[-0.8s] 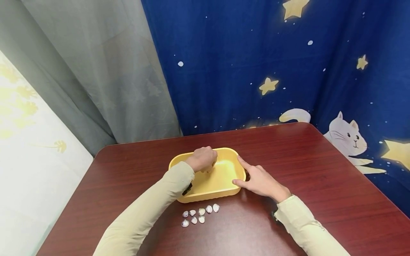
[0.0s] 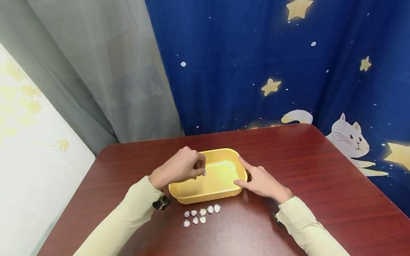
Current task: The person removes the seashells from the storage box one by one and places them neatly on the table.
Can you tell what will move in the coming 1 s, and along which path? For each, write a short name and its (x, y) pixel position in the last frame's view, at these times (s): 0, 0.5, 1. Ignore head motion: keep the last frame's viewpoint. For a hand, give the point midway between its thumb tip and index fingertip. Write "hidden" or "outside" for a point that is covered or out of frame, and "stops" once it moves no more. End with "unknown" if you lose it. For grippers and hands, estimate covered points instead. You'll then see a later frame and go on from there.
small white seashell: (204, 174) (202, 198) (210, 218)
left hand: (201, 174) (197, 198) (204, 218)

